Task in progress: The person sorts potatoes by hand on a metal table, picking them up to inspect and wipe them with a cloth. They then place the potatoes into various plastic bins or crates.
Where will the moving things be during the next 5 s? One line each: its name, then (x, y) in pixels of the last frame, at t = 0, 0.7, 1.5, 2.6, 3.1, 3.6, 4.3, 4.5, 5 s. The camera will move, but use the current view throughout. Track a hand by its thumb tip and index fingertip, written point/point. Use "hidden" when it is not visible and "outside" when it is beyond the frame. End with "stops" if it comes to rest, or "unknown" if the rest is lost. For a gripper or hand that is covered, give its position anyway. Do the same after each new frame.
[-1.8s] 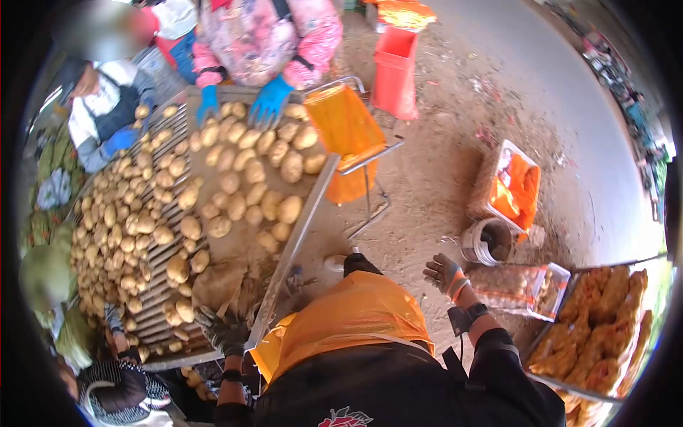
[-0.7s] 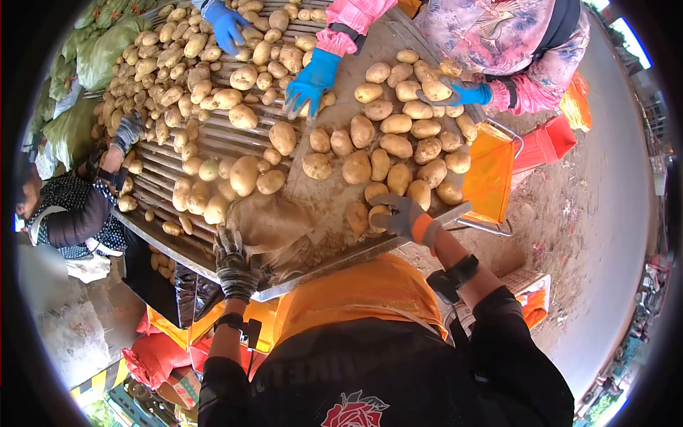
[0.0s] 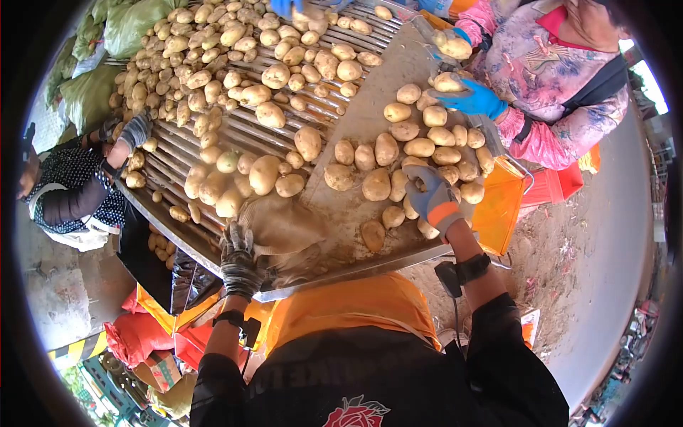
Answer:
small round potato: (416, 186) (333, 143) (412, 296) (441, 426) (332, 342) (229, 350) (189, 361) (194, 366) hidden
small oval potato: (393, 217) (393, 217) (392, 249) hidden hidden hidden hidden hidden hidden
left hand: (264, 256)/(246, 229) (263, 259)/(252, 235) (264, 253)/(248, 224) (252, 249)/(239, 229) (285, 340)/(302, 321) (216, 341)/(223, 340) (180, 355)/(187, 355) (176, 365)/(180, 365) (245, 267)/(231, 245)
right hand: (405, 188)/(403, 178) (342, 150)/(326, 136) (441, 259)/(401, 242) outside/(449, 422) (326, 328)/(325, 305) (329, 255)/(329, 237) stops

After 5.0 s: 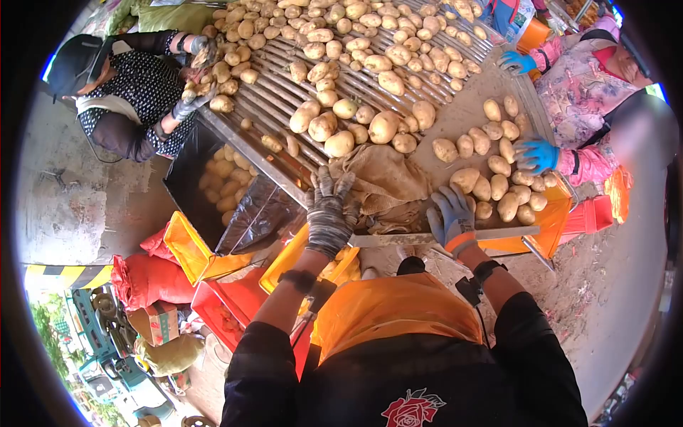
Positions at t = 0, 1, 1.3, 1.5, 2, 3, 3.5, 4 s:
large pale potato: (384, 126) (393, 146) (408, 143) (419, 142) (423, 144) (499, 233) (392, 269) (325, 294)
greenish round potato: (345, 108) (345, 108) (344, 112) (359, 98) (399, 137) (502, 271) (425, 304) (363, 315)
left hand: (349, 204)/(342, 178) (358, 197)/(355, 183) (357, 195)/(350, 186) (357, 198)/(349, 187) (360, 197)/(353, 182) (361, 198)/(353, 177) (356, 266)/(362, 229) (308, 270)/(323, 265)
right hand: (433, 212)/(437, 196) (386, 130)/(389, 125) (345, 118)/(343, 97) (355, 99)/(348, 91) (435, 166)/(427, 143) (505, 241)/(489, 225) (418, 273)/(391, 275) (339, 292)/(334, 297)

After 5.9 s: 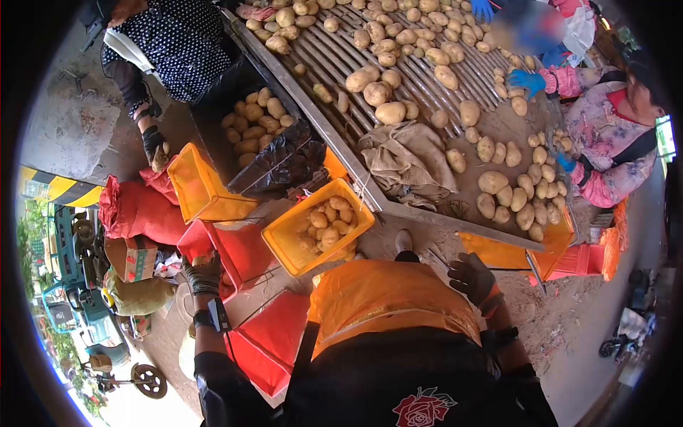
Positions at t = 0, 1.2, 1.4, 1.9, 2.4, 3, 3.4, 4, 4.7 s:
oblong brown potato: hidden (537, 181) (528, 181) (552, 188) (539, 216) (358, 222) (290, 244) (318, 236) hidden
left hand: (207, 245)/(210, 248) (410, 167)/(406, 136) (411, 166)/(405, 136) (413, 164)/(409, 134) (411, 166)/(410, 135) (353, 191)/(371, 179) (277, 222)/(289, 215) (281, 240)/(279, 242) (410, 172)/(404, 140)
right hand: (474, 253)/(458, 256) (543, 198)/(543, 191) (527, 185)/(530, 177) (566, 182)/(556, 177) (562, 212)/(547, 203) (458, 183)/(462, 170) (463, 198)/(466, 189) stops

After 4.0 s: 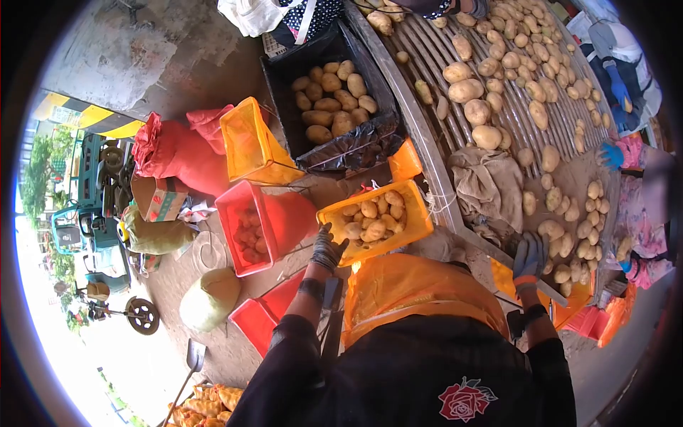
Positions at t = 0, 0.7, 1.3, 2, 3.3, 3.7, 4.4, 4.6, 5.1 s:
rough oval potato: (550, 158) (550, 158) (550, 158) (547, 153) (543, 269) (384, 248) hidden hidden hidden
left hand: (335, 227)/(331, 227) (491, 205)/(495, 172) (484, 204)/(489, 169) (484, 205)/(485, 171) (500, 200)/(494, 187) (385, 230)/(391, 228) (456, 222)/(442, 200) (467, 229)/(457, 212) (462, 222)/(451, 199)
right hand: (525, 243)/(528, 236) (522, 247)/(530, 235) (548, 203)/(560, 181) (546, 166)/(553, 144) (558, 248)/(548, 229) (521, 260)/(526, 242) (591, 248)/(593, 250) (581, 240)/(579, 243) (596, 253)/(593, 250)

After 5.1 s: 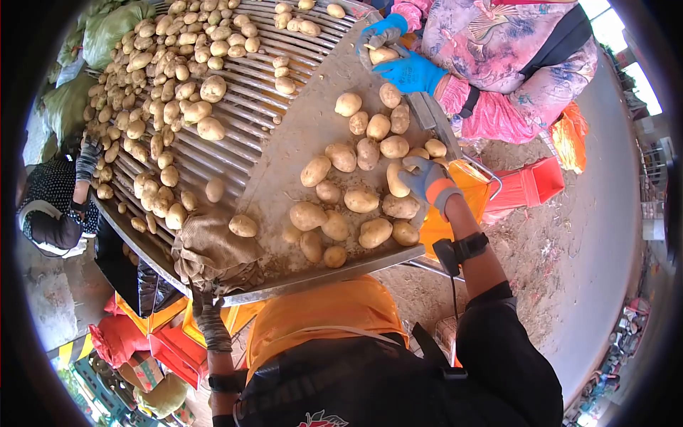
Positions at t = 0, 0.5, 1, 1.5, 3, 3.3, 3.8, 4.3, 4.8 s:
smooth round potato: hidden hidden hidden hidden hidden (259, 142) (259, 142) (248, 144) (219, 163)
left hand: (208, 294)/(195, 281) (205, 266)/(182, 251) (205, 266)/(188, 252) (206, 265)/(192, 253) (208, 266)/(190, 256) (207, 267)/(186, 255) (205, 265)/(184, 250) stops
right hand: (398, 169)/(401, 164) (281, 224)/(272, 199) (193, 199)/(186, 180) (154, 213)/(145, 199) (193, 143)/(198, 126) (253, 135)/(247, 116) (336, 203)/(332, 177) (242, 164)/(245, 135) (226, 146)/(221, 137)

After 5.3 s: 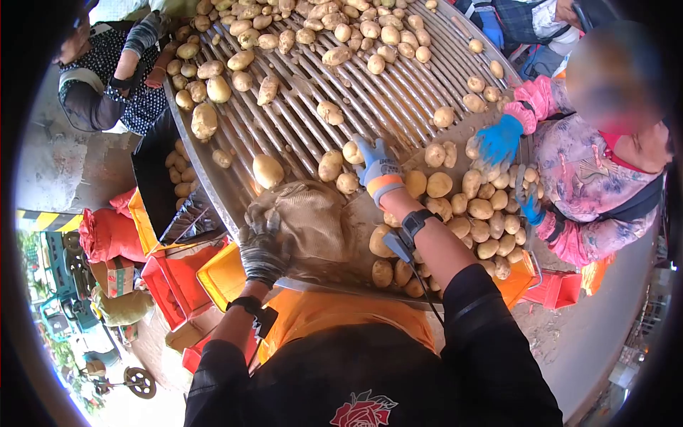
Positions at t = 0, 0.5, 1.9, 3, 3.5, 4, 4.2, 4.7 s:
smooth round potato: (353, 152) (371, 208) (258, 313) (206, 321) (204, 333) (219, 304) (224, 303) (237, 325)
large yellow potato: (414, 184) (414, 184) (331, 237) (232, 290) (238, 292) (308, 257) hidden hidden
left hand: (289, 240)/(270, 210) (280, 237)/(271, 210) (246, 296)/(261, 269) (187, 293)/(223, 280) (203, 314)/(223, 300) (207, 280)/(222, 277) (209, 279)/(224, 276) (219, 303)/(230, 297)
right hand: (360, 165)/(355, 135) (364, 228)/(365, 197) (313, 271)/(306, 247) (195, 282)/(205, 272) (198, 275)/(211, 285) (252, 244)/(248, 245) (321, 166)/(334, 169) (315, 163)/(331, 146)

